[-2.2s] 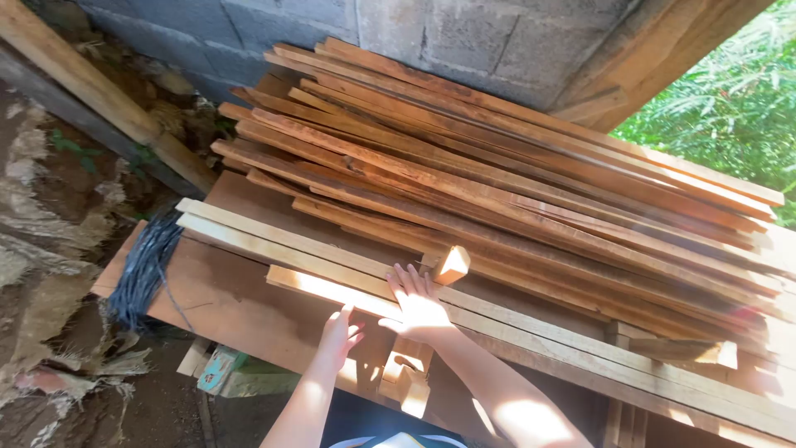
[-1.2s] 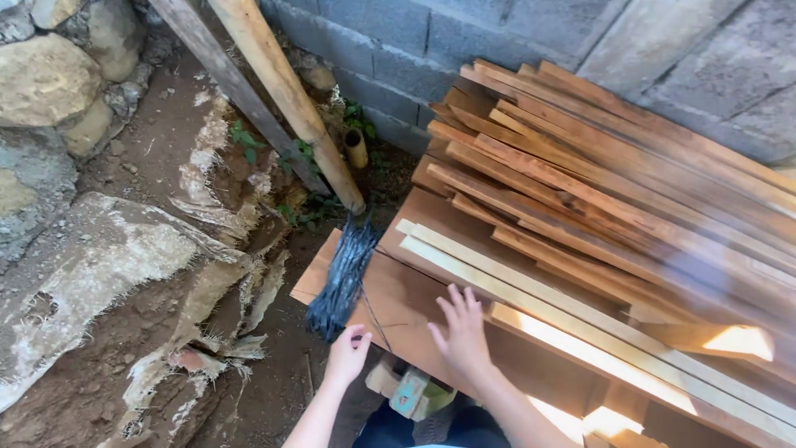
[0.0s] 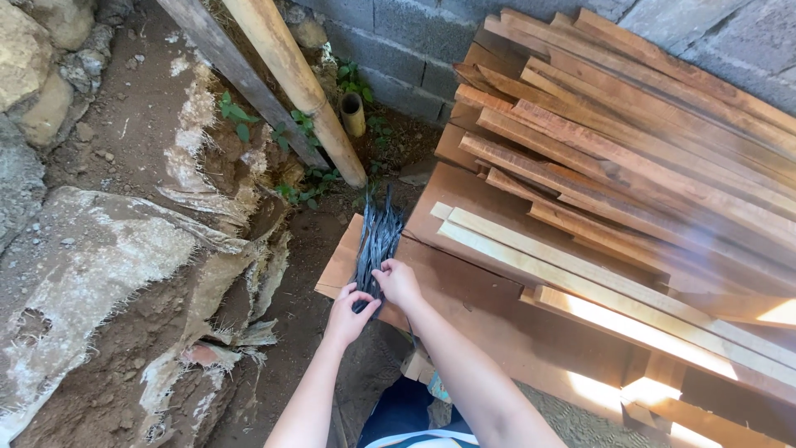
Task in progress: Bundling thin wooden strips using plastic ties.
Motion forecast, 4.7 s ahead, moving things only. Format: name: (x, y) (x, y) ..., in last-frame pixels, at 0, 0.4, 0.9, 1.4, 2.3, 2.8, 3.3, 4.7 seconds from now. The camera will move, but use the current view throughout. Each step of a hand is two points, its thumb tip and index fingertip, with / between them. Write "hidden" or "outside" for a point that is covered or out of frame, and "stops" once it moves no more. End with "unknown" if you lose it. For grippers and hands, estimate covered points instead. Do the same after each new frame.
black plastic tie strand: hidden (402, 270) (409, 277) (393, 286) (390, 273) (388, 265) (395, 290) (659, 340)
left hand: (378, 303)/(373, 301) (363, 295)/(364, 294) (381, 286)/(370, 288) (386, 277)/(382, 279) (376, 280)/(371, 276) (363, 274)/(358, 278) (391, 297)/(398, 301) (589, 324)/(570, 331)
right hand: (375, 274)/(380, 274) (403, 269)/(397, 264) (408, 272)/(400, 274) (401, 291)/(391, 289) (369, 259)/(379, 258) (384, 282)/(383, 285) (402, 294)/(392, 293) (647, 308)/(640, 307)

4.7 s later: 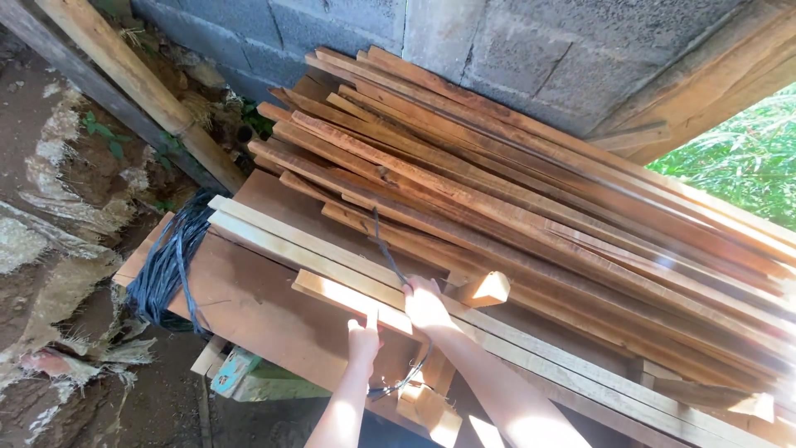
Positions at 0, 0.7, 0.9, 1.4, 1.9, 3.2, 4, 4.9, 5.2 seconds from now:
black plastic tie strand: (415, 319) (425, 308) (429, 309) (431, 326) (425, 332) (399, 303) (403, 281) (406, 287) (398, 277)
left hand: (371, 311)/(363, 322) (333, 337)/(369, 333) (341, 339)/(366, 335) (363, 358)/(367, 346) (372, 361)/(374, 372) (403, 307)/(398, 313) (411, 294)/(406, 283) (409, 288)/(411, 302) (402, 281)/(407, 295)
right hand: (401, 286)/(404, 288) (376, 258)/(385, 276) (370, 248)/(379, 263) (403, 270)/(401, 278) (430, 290)/(423, 292) (420, 287)/(409, 288) (411, 276)/(406, 280) (463, 255)/(453, 244) (411, 292)/(406, 292)

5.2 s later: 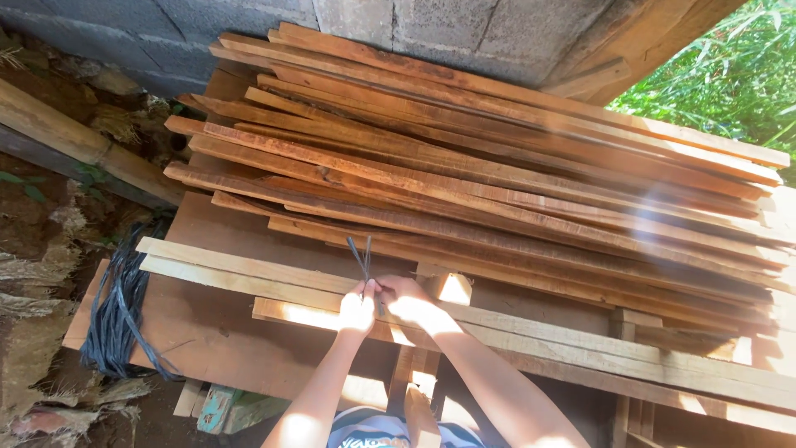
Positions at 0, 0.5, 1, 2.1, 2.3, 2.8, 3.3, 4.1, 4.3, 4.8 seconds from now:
black plastic tie strand: (366, 279) (364, 310) (373, 291) (376, 304) (376, 306) (371, 301) stops
left hand: (372, 281)/(382, 292) (354, 348)/(353, 345) (372, 279)/(379, 283) (347, 293)/(348, 289) (375, 318)/(366, 312) (373, 304)/(375, 307) (377, 304)/(382, 317) (386, 284)/(389, 296) (383, 283)/(388, 294) (379, 294)/(383, 299)
right hand: (381, 293)/(376, 295) (388, 280)/(385, 279) (386, 281)/(386, 275) (378, 296)/(380, 305) (380, 295)/(375, 299) (384, 296)/(380, 294) (389, 278)/(387, 266) (394, 289)/(377, 275) (389, 294)/(376, 290) (384, 296)/(379, 294)

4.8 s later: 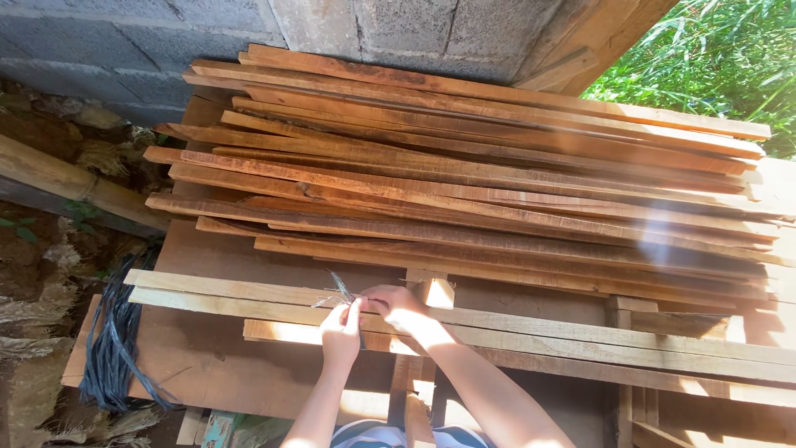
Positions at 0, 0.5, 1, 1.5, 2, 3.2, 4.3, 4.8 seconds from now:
black plastic tie strand: (354, 306) (376, 300) (372, 306) (370, 307) (370, 307) (371, 306) (371, 311) (370, 312)
left hand: (363, 303)/(367, 308) (373, 294)/(369, 302) (381, 276)/(370, 295) (334, 291)/(327, 278) (364, 303)/(362, 304) (375, 295)/(374, 304) (372, 297)/(373, 301) (367, 296)/(368, 300)
right hand: (369, 304)/(364, 302) (373, 301)/(374, 301) (375, 295)/(373, 303) (373, 291)/(374, 304) (373, 290)/(374, 303) (374, 286)/(375, 288) (378, 299)/(377, 297) (377, 304)/(376, 300)

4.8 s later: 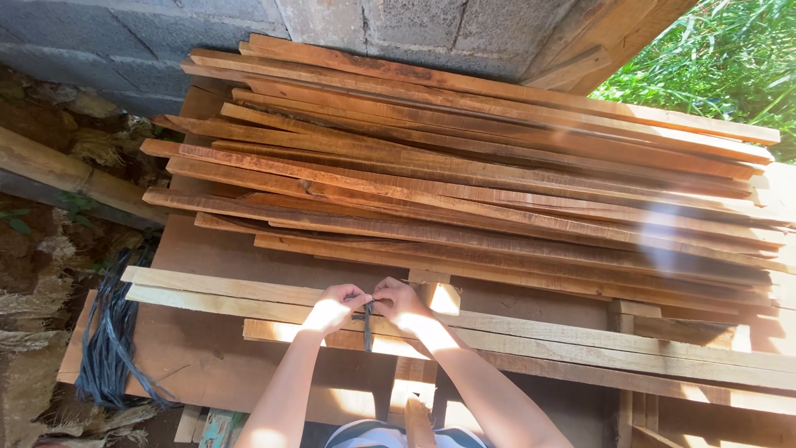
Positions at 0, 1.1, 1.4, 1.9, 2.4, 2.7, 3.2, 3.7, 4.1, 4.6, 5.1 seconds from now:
black plastic tie strand: (368, 316) (373, 311) (372, 310) (372, 314) (371, 311) (379, 309) (381, 309) (380, 308) (379, 308) (384, 310) (381, 315)
left hand: (364, 300)/(366, 303) (373, 296)/(378, 303) (372, 296)/(377, 302) (383, 301)/(382, 292) (371, 295)/(377, 295) (381, 305)/(374, 310) (381, 330)/(379, 326) (380, 333)/(379, 325) (378, 289)/(379, 307) (383, 330)/(383, 339) (384, 329)/(383, 336)
right hand: (375, 308)/(374, 304) (384, 289)/(378, 289) (376, 308)/(374, 292) (381, 290)/(378, 285) (368, 291)/(369, 291) (381, 286)/(378, 296) (382, 284)/(386, 292) (380, 286)/(379, 294) (382, 274)/(378, 284) (394, 281)/(385, 290) (379, 284)/(380, 291)

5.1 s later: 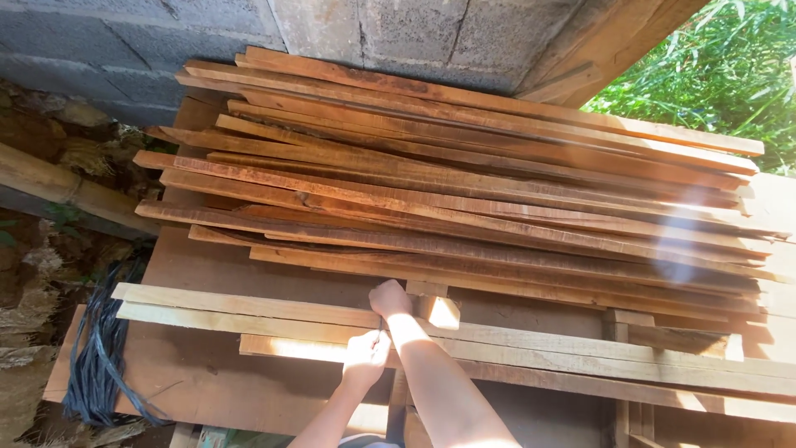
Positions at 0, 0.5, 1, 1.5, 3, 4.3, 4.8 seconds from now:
left hand: (384, 338)/(384, 346) (372, 302)/(378, 319) (370, 338)/(383, 344) (379, 356)/(377, 342) stops
right hand: (378, 293)/(379, 301) (383, 303)/(382, 304) (380, 292)/(379, 300) (386, 298)/(387, 308) (383, 304)/(384, 305) (401, 322)/(403, 322) (383, 280)/(374, 293)

